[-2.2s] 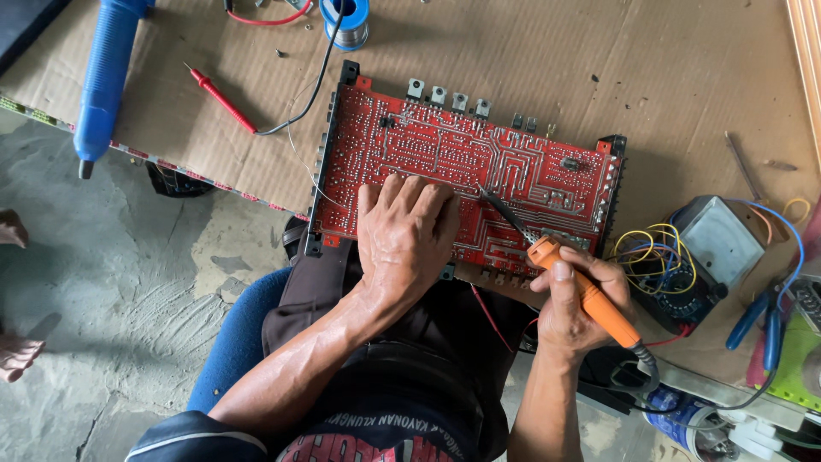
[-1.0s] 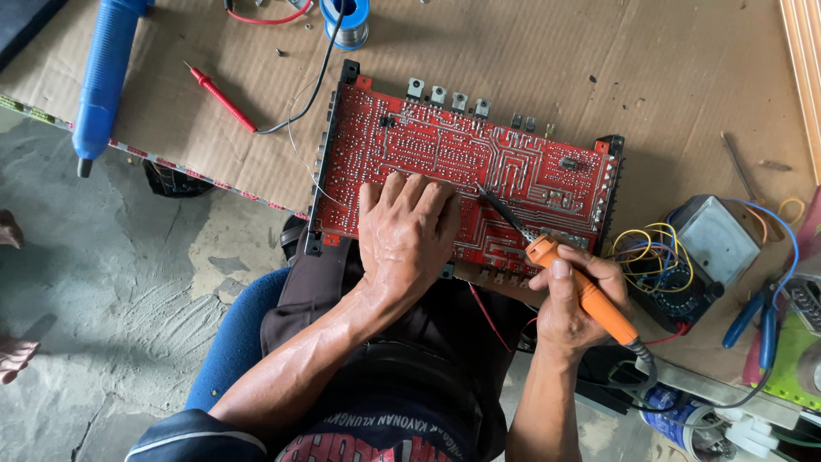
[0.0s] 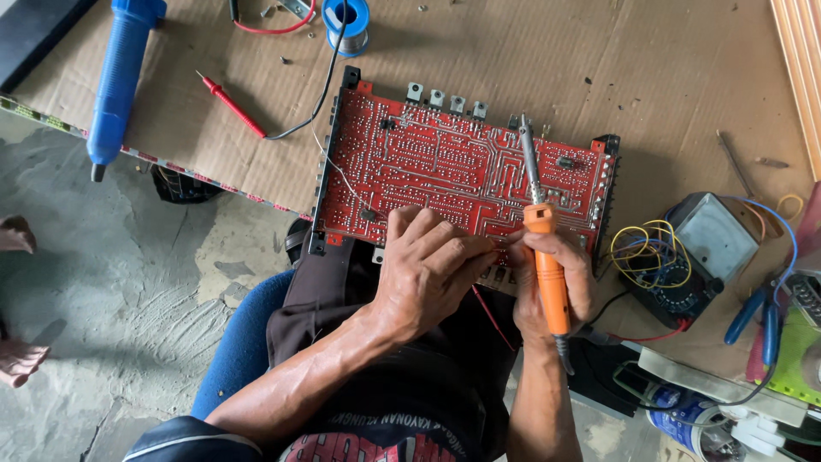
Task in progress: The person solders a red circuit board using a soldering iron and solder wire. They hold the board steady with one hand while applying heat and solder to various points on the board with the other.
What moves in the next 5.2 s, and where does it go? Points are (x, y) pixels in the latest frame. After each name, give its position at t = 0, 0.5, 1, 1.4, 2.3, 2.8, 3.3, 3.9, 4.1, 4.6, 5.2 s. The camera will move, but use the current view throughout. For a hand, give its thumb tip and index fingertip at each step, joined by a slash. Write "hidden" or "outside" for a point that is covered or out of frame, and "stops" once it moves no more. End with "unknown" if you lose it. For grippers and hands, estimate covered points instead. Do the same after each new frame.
orange soldering iron: (543, 237) (561, 252) (557, 266) (552, 266) (548, 246) (542, 259) (539, 257) (540, 256) (552, 245) (584, 230) (577, 238)
thin solder wire strand: (328, 159) (314, 173) (311, 176) (310, 175) (300, 169) (302, 170) (301, 170) (300, 169) (298, 168) (250, 156) (245, 173)
left hand: (494, 254)/(492, 246) (447, 205)/(436, 214) (440, 210)/(429, 221) (437, 210)/(426, 222) (425, 195)/(419, 194) (425, 196)/(419, 204) (422, 195)/(421, 202) (423, 194)/(421, 203) (422, 193)/(417, 199) (356, 164)/(348, 168) (345, 170)/(336, 176)
right hand: (513, 241)/(533, 236) (552, 260)/(574, 242) (552, 258)/(560, 254) (544, 256)/(552, 254) (543, 242)/(561, 239) (530, 247)/(545, 245) (528, 245)/(542, 244) (528, 246)/(543, 245) (550, 249)/(570, 239) (567, 239)/(598, 222) (560, 241)/(591, 227)

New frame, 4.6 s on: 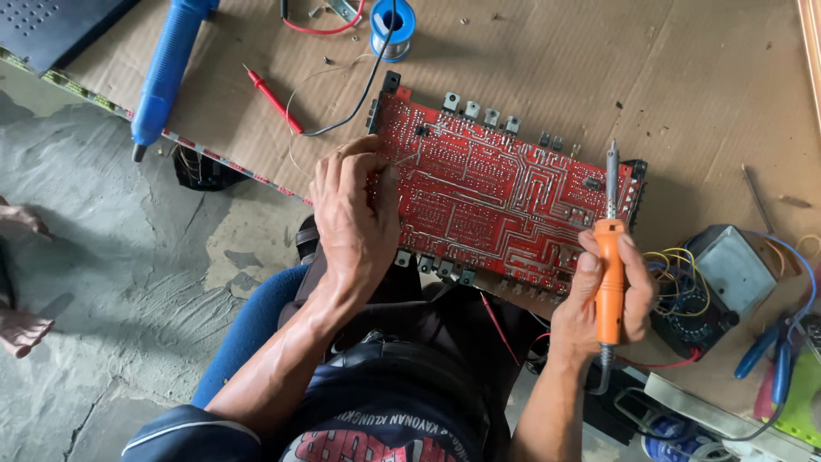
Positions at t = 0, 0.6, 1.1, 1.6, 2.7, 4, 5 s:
orange soldering iron: (609, 250) (602, 258) (512, 283) (510, 298) (686, 283) (733, 410) (677, 272)
red circuit board: (498, 195) (490, 206) (478, 216) (478, 216) (495, 217) (510, 234) (488, 205)
thin solder wire strand: (293, 151) (284, 166) (324, 192) (348, 188) (278, 161) (275, 171) (275, 163)
left hand: (393, 167)/(384, 170) (380, 172)/(371, 177) (433, 284)/(431, 272) (452, 303)/(448, 293) (361, 201)/(360, 199) (344, 207)/(344, 207) (355, 199)/(356, 197)
right hand: (592, 257)/(624, 244) (585, 258)/(617, 248) (474, 297)/(497, 281) (484, 296)/(499, 301) (638, 282)/(689, 277) (685, 357)/(737, 301) (623, 272)/(681, 263)

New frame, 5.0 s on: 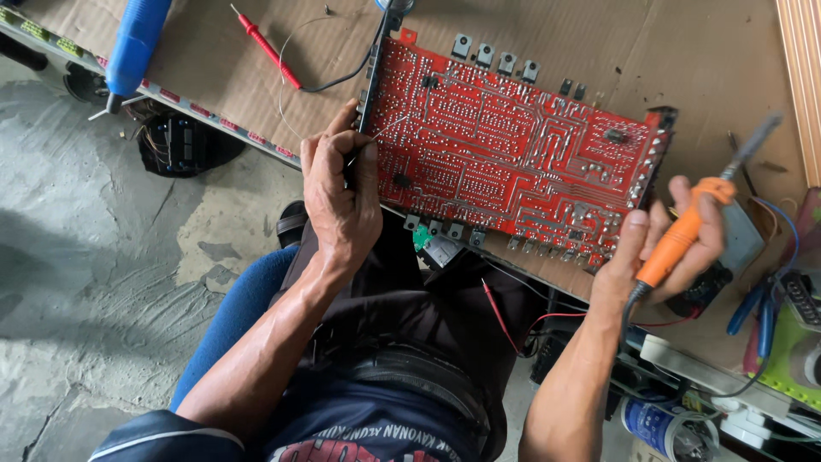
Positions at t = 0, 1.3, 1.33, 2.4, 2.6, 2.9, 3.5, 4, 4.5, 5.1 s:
orange soldering iron: (700, 210) (540, 232) (546, 233) (544, 306) (531, 317) (525, 317) stops
thin solder wire strand: (281, 103) (281, 107) (281, 110) (332, 125) stops
left hand: (367, 147)/(368, 146) (360, 150)/(366, 143) (358, 154)/(366, 148) (441, 217)/(436, 220) (443, 213)/(437, 219) stops
right hand: (644, 217)/(704, 201) (514, 258)/(527, 243) (515, 255)/(529, 240) (544, 321)/(564, 309) (541, 330)/(546, 318) (535, 326)/(540, 316) stops

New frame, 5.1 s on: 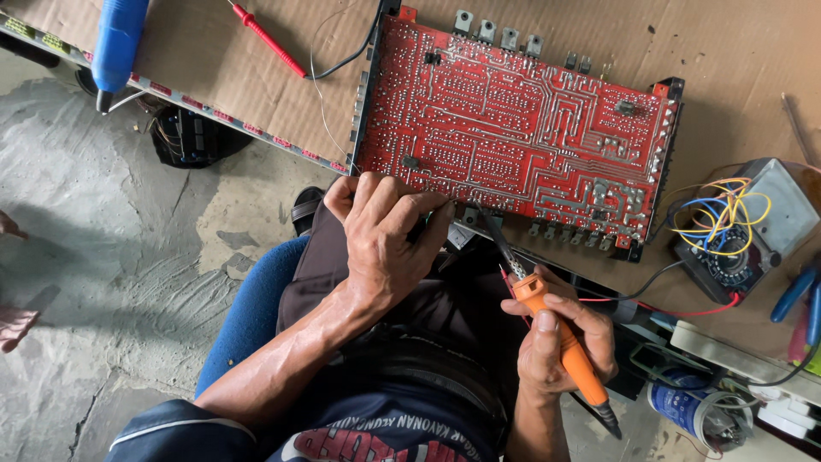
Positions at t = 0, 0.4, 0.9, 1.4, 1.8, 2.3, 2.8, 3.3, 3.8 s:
orange soldering iron: (540, 305) (540, 304) (540, 303) (547, 302) (548, 278) (539, 310) (540, 284) (537, 282) (523, 301)
thin solder wire strand: (322, 110) (322, 111) (323, 110) (322, 110) (347, 119) (327, 121) (336, 122) (321, 118) (326, 118)
left hand: (449, 196)/(439, 204) (450, 196)/(441, 204) (449, 197)/(440, 203) (448, 198)/(439, 204) (461, 235)/(460, 227) (439, 202)/(442, 207) (446, 218)/(443, 224) (435, 209)/(429, 211) (434, 201)/(429, 214)
right hand: (551, 314)/(555, 303) (550, 312)/(554, 299) (551, 309)/(555, 298) (557, 311)/(562, 298) (524, 301)/(546, 284) (547, 320)/(554, 308) (522, 302)/(554, 282) (527, 310)/(537, 293) (533, 314)/(534, 302)

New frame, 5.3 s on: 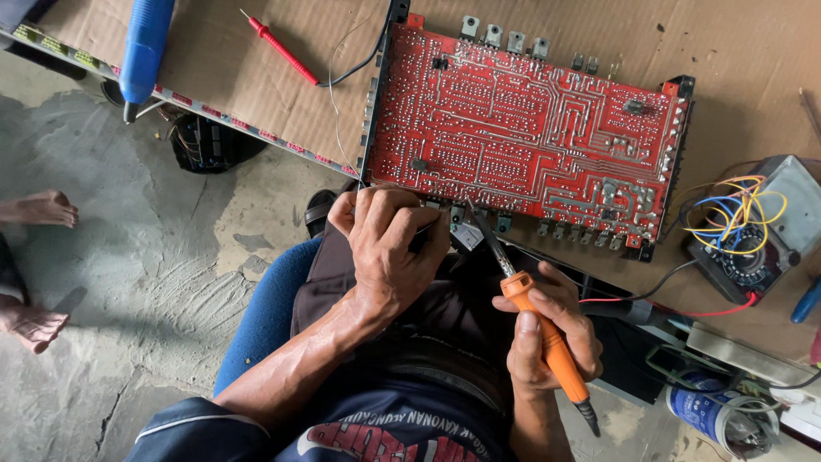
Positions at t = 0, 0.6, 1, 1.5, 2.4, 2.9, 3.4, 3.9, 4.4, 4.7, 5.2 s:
orange soldering iron: (527, 302) (529, 303) (533, 301) (502, 249) (516, 296) (522, 303) (522, 302) (521, 300) (529, 301) (521, 299) (513, 299)
thin solder wire strand: (336, 124) (335, 125) (334, 125) (360, 144) (329, 129) stops
left hand: (439, 206)/(434, 220) (435, 206)/(432, 221) (435, 209)/(433, 219) (461, 260)/(456, 255) (419, 217)/(415, 229) stops
right hand: (532, 316)/(534, 302) (538, 318)/(538, 304) (543, 317)/(545, 300) (477, 262)/(491, 250) (521, 311)/(523, 299) (535, 316)/(534, 302) (533, 315)/(532, 302) (533, 311)/(533, 300) (545, 317)/(547, 302) (533, 311)/(535, 297) (523, 312)/(521, 296)

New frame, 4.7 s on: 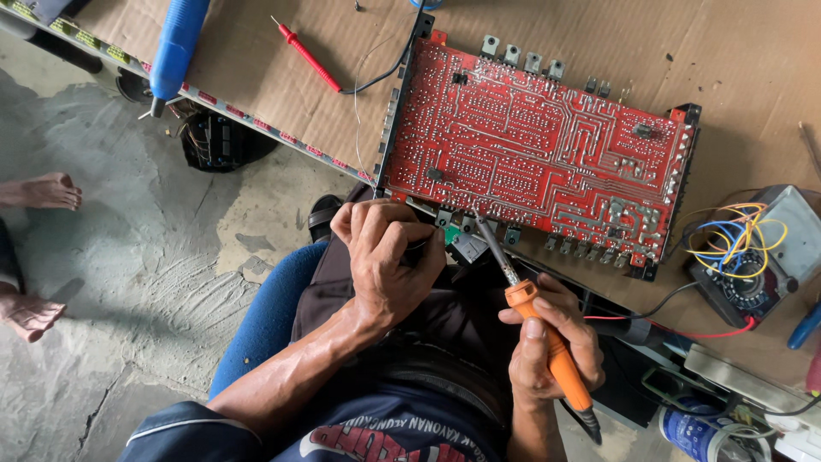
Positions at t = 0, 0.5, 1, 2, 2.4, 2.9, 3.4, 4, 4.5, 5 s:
orange soldering iron: (530, 309) (523, 309) (522, 307) (571, 283) (509, 268) (523, 276) (524, 301) (690, 257) (671, 263) (626, 262)
thin solder wire strand: (357, 133) (357, 131) (356, 129) (371, 157) (384, 171) (392, 161) (366, 127) (368, 133) (357, 107) (368, 55)
left hand: (439, 226)/(429, 236) (439, 225)/(432, 236) (439, 223)/(431, 235) (443, 259)/(440, 255) (457, 278)/(461, 269) (464, 276)/(462, 265) (418, 226)/(409, 234) (404, 208)/(395, 210) (392, 181)/(382, 180) (312, 138)/(301, 149)
right hand: (542, 322)/(544, 308) (532, 322)/(531, 306) (530, 321)/(530, 303) (535, 314)/(557, 299) (479, 276)/(484, 273) (493, 283)/(500, 281) (529, 322)/(535, 306) (645, 261)/(679, 250) (609, 261)/(664, 258) (565, 266)/(614, 270)

